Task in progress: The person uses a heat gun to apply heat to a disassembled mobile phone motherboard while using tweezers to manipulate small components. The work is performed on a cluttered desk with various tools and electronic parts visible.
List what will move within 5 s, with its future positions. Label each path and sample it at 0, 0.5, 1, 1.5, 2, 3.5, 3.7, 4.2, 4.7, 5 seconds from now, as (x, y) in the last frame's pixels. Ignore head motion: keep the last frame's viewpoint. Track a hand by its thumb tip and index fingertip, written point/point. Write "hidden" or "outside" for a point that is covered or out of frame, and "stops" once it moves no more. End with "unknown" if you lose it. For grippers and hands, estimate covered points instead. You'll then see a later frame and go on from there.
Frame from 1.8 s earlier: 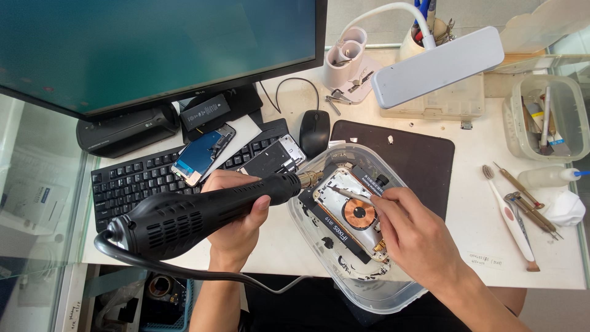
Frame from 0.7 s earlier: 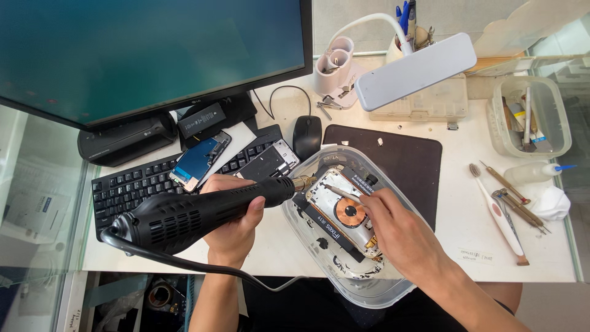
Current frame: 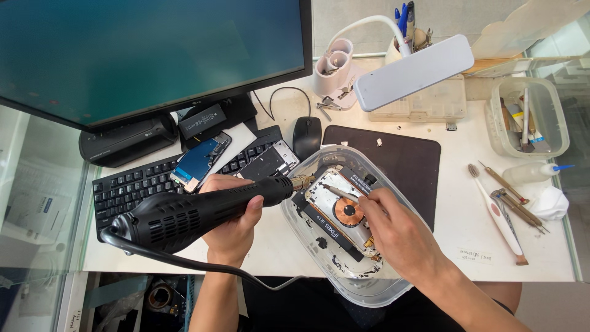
black heat gun: (201, 212) (200, 213) (198, 213) (198, 213) (199, 213) (199, 221) (199, 220) (223, 231) (250, 237) (254, 233)
thin metal scraper tool: (354, 198) (353, 197) (352, 198) (352, 198) (352, 197) (362, 194) (360, 189) (396, 218) (414, 236) (409, 233)
left hand: (267, 194)/(250, 187) (266, 195)/(248, 187) (266, 194)/(248, 188) (265, 194)/(247, 188) (265, 195)/(246, 188) (270, 201)/(252, 191) (270, 200)/(250, 191) (293, 219)/(273, 206) (318, 232)/(297, 214) (322, 228)/(302, 212)
right hand: (367, 218)/(362, 201) (360, 211)/(361, 198) (363, 217)/(359, 200) (367, 223)/(358, 199) (366, 218)/(357, 198) (373, 209)/(375, 197) (369, 206)/(370, 190) (407, 233)/(411, 221) (421, 254)/(427, 240) (419, 255)/(425, 238)

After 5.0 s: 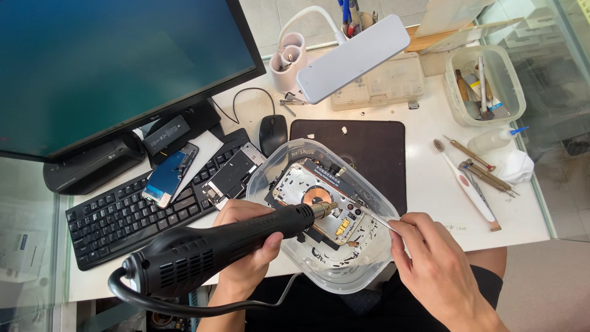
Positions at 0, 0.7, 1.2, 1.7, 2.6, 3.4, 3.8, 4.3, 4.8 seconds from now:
thin metal scraper tool: (381, 220) (397, 231) (392, 230) (388, 232) (394, 231) (391, 217) (389, 212) stops
right hand: (393, 240)/(396, 223) (395, 242)/(386, 217) (393, 242)/(382, 216) (387, 245)/(377, 218) (389, 237)/(382, 216) (391, 227)/(377, 206) (391, 221)/(376, 203) (387, 217)/(372, 202) (393, 223)/(375, 201)

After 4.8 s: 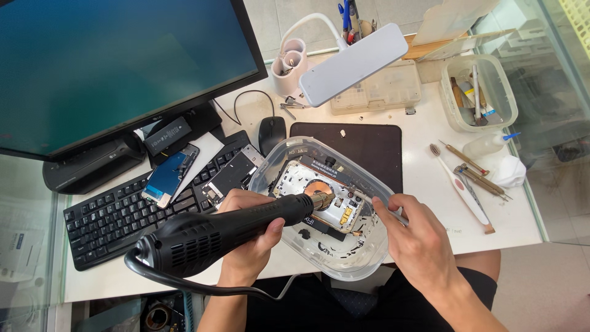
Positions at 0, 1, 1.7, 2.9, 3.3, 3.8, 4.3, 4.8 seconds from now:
black heat gun: (223, 231) (222, 232) (221, 234) (220, 234) (220, 234) (220, 232) (227, 219) (226, 221)
thin metal scraper tool: (387, 210) (381, 209) (375, 205) (388, 210) (389, 211) (386, 208) (381, 207) (385, 211)
right hand: (392, 221)/(376, 199) (380, 217)/(366, 195) (376, 216)/(362, 195) (392, 221)/(374, 200) (393, 222)/(375, 202) (393, 219)/(375, 200) (389, 218)/(369, 199) (391, 223)/(373, 204)

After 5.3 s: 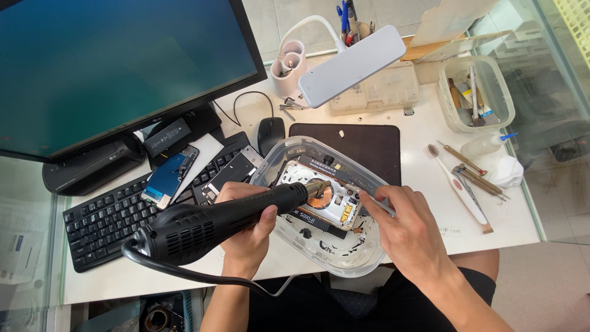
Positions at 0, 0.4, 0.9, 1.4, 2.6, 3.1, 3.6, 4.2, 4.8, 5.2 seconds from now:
black heat gun: (220, 219) (215, 217) (214, 218) (213, 218) stops
thin metal scraper tool: (374, 201) (372, 199) (373, 193) (373, 194) (373, 196) (370, 195) (369, 194) (367, 196) (365, 194) (361, 192)
left hand: (280, 204)/(265, 194) (274, 201)/(258, 192) (272, 201)/(258, 192) (272, 200)/(256, 193) (271, 201)/(254, 193) (271, 201)/(254, 193) (268, 200)/(252, 193) stops
right hand: (384, 217)/(362, 194) (385, 212)/(361, 195) (383, 204)/(364, 188) (377, 204)/(361, 187) (374, 206)/(362, 190) (375, 205)/(359, 189) (377, 204)/(356, 188) (373, 203)/(356, 189) (371, 203)/(354, 186) (367, 205)/(353, 186)

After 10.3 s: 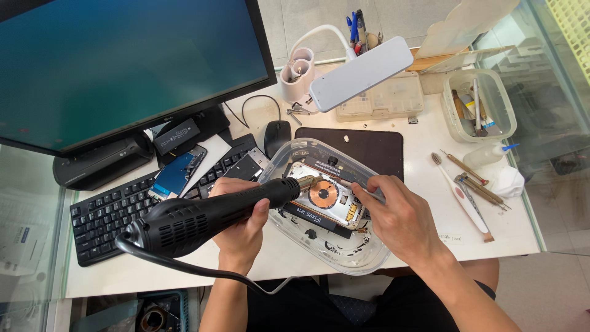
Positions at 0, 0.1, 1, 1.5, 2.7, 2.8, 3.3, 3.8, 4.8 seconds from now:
black heat gun: (213, 213) (212, 213) (211, 214) (210, 214) (207, 215) (207, 214) (206, 215) (202, 220) (202, 212)
thin metal scraper tool: (366, 192) (365, 191) (366, 189) (366, 187) (372, 192) (373, 192) (374, 187) (377, 187) (371, 179)
left hand: (272, 198)/(257, 191) (272, 198)/(256, 191) (269, 198)/(253, 191) (269, 199)/(254, 191) (265, 197)/(251, 191) (265, 197)/(252, 191) (265, 197)/(250, 191) (262, 201)/(246, 190) (259, 196)/(243, 185)
right hand: (375, 200)/(355, 186) (373, 199)/(355, 186) (378, 198)/(355, 187) (381, 197)/(356, 184) (371, 194)/(367, 186) (369, 195)/(370, 185) (365, 193)/(366, 182) (374, 194)/(375, 184) (370, 192)/(361, 174)

